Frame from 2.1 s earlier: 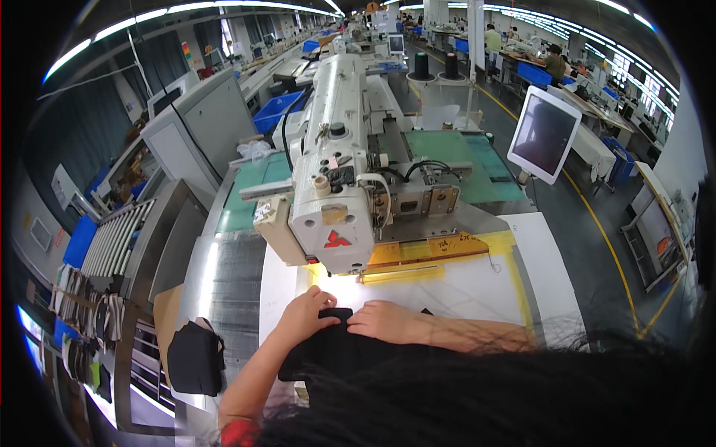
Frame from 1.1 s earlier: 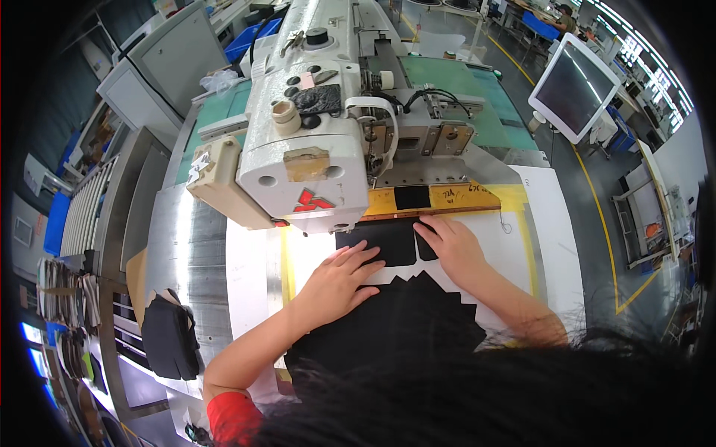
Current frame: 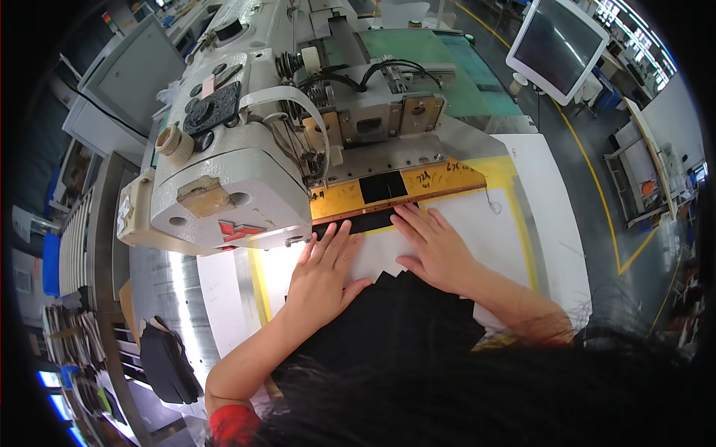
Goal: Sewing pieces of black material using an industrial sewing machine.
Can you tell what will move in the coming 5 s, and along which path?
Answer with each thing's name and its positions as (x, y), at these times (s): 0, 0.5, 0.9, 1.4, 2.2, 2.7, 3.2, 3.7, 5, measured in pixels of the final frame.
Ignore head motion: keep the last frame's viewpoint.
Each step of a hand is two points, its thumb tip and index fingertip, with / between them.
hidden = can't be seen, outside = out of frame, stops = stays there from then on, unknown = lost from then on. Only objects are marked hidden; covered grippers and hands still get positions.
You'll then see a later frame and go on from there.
large black fabric panel: (386, 322) (386, 322) (386, 322) (386, 322) (386, 322) (386, 322) (386, 322) (390, 328) (407, 309)
left hand: (367, 277)/(356, 231) (366, 275)/(355, 229) (362, 274)/(354, 235) (358, 272)/(347, 235) (363, 274)/(349, 237) (362, 272)/(347, 236) (364, 277)/(347, 240) (365, 306)/(353, 275) (397, 393)/(402, 385)
right hand: (399, 260)/(397, 218) (403, 259)/(402, 220) (401, 262)/(401, 223) (400, 260)/(401, 223) (404, 258)/(407, 219) (406, 256)/(407, 218) (408, 258)/(404, 222) (413, 293)/(403, 267) (422, 262)/(411, 254)

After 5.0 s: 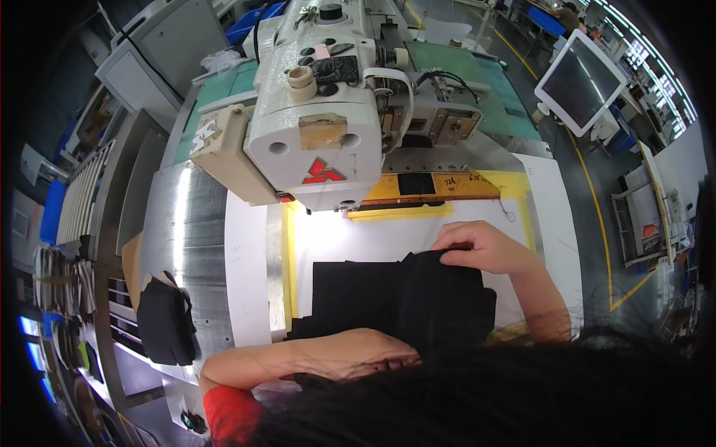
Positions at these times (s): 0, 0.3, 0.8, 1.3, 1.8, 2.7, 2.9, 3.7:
large black fabric panel: (414, 302) (406, 281) (402, 276) (399, 276) (390, 275) (399, 278) stops
left hand: (405, 370)/(409, 365) (381, 280)/(377, 266) (375, 259)/(369, 225) stops
right hand: (442, 252)/(432, 245) (393, 221)/(394, 214) (383, 210)/(386, 199) (409, 210)/(413, 200) (404, 251)/(407, 218) (412, 247)/(410, 217) stops

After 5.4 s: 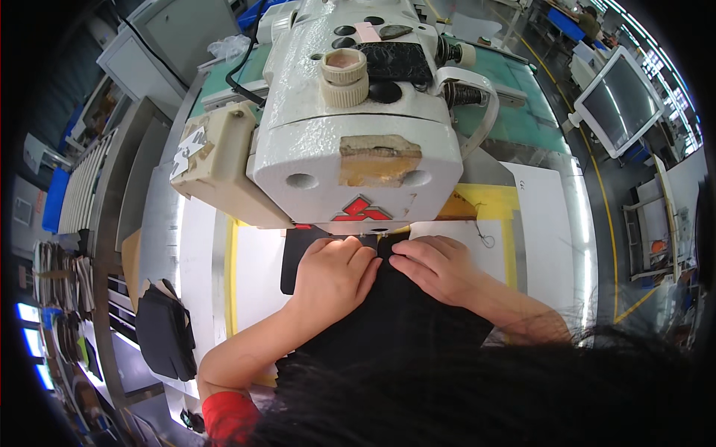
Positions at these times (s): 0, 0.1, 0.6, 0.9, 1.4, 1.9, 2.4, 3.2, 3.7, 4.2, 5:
large black fabric panel: (380, 307) (384, 305) (387, 306) (385, 308) (386, 310) (387, 311) (384, 310) (362, 306) (338, 294) (338, 284) (333, 296)
left hand: (371, 263)/(365, 254) (377, 264)/(371, 258) (382, 269)/(384, 242) (384, 274)/(384, 240) (383, 274)/(384, 236) (384, 273)/(384, 236) (383, 274)/(384, 238) (358, 263)/(372, 241) (310, 275)/(322, 263) (291, 269)/(302, 260) (289, 265)/(299, 259)
right hand: (403, 266)/(393, 254) (409, 265)/(398, 251) (404, 258)/(393, 242) (406, 259)/(395, 237) (404, 259)/(397, 237) (406, 261)/(397, 236) (408, 262)/(396, 237) (387, 328)/(373, 299) (376, 303)/(362, 283) (366, 304)/(351, 276) (348, 363)/(334, 335)

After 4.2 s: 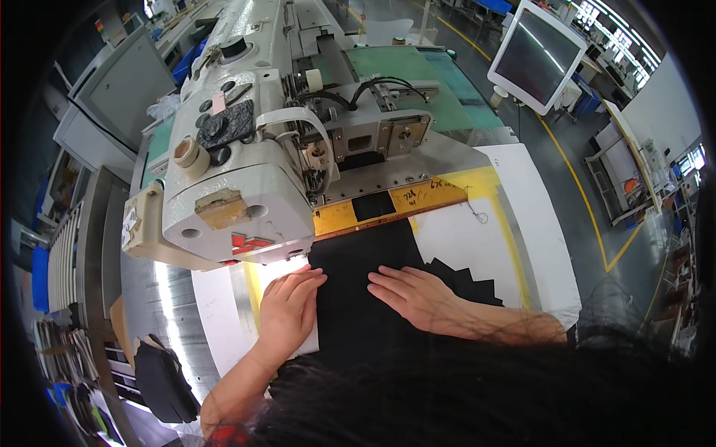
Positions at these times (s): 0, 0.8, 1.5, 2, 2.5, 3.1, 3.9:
large black fabric panel: (360, 293) (358, 306) (636, 227) (547, 332) hidden hidden hidden
small black fabric piece: hidden hidden hidden hidden (159, 407) (169, 379) (239, 359)
left hand: (312, 291)/(322, 279) (308, 289)/(317, 280) (293, 283)/(298, 267) (297, 285)/(302, 269) (280, 345)/(281, 338) (169, 367)/(169, 373) (250, 296)/(244, 294)
right hand: (391, 304)/(371, 283) (392, 365)/(370, 343) (661, 237)/(662, 228) (551, 337)/(548, 335) (419, 299)/(414, 293) (366, 313)/(361, 312) (303, 314)/(276, 312)

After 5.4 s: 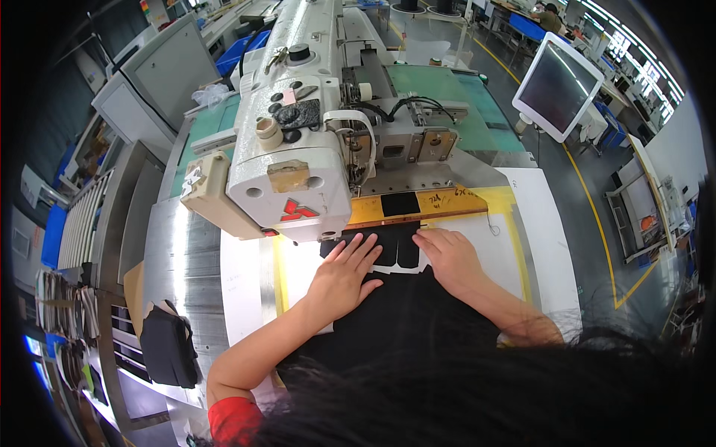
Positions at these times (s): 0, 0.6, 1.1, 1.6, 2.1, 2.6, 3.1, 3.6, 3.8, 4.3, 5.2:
small black fabric piece: (383, 244) (394, 232) (385, 229) (386, 229) (386, 229) (386, 230) (386, 230) (385, 230) (385, 230) (385, 228) hidden
large black fabric panel: (397, 318) (397, 318) (397, 318) (397, 318) (397, 318) (397, 318) (397, 318) (397, 318) (397, 318) (406, 321) (396, 298)
left hand: (381, 282)/(380, 246) (384, 275)/(383, 240) (380, 284)/(373, 245) (378, 284)/(372, 246) (382, 282)/(373, 246) (379, 281)/(367, 246) (376, 281)/(364, 246) (376, 282)/(364, 247) (377, 281)/(365, 247) (396, 290)/(392, 269) (364, 279)/(359, 252)
right hand: (426, 255)/(417, 237) (409, 272)/(410, 239) (410, 270)/(413, 235) (413, 269)/(414, 238) (415, 266)/(418, 234) (413, 267)/(419, 236) (412, 267)/(418, 235) (412, 267)/(417, 235) (417, 264)/(420, 234) (423, 291)/(418, 276) (371, 238)/(376, 228)

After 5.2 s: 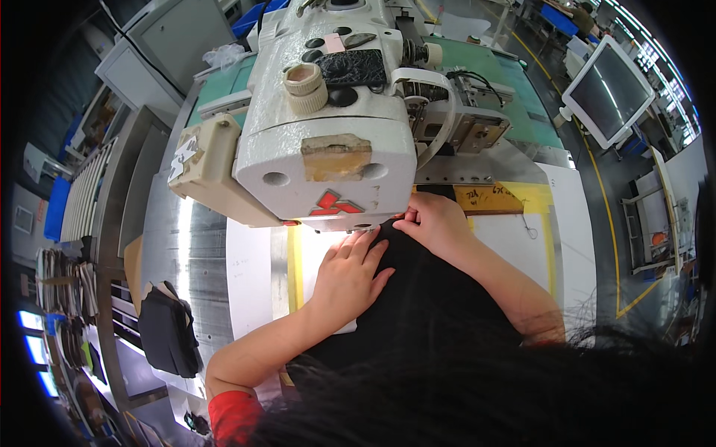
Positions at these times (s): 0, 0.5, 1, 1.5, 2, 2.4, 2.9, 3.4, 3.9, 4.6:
right hand: (397, 225)/(404, 214) (409, 221)/(420, 212) (395, 259)/(390, 232) (444, 256)/(448, 227) (421, 257)/(417, 228) (432, 255)/(433, 226) (444, 255)/(433, 227) (445, 253)/(433, 227) (446, 254)/(434, 227) (439, 254)/(430, 228)

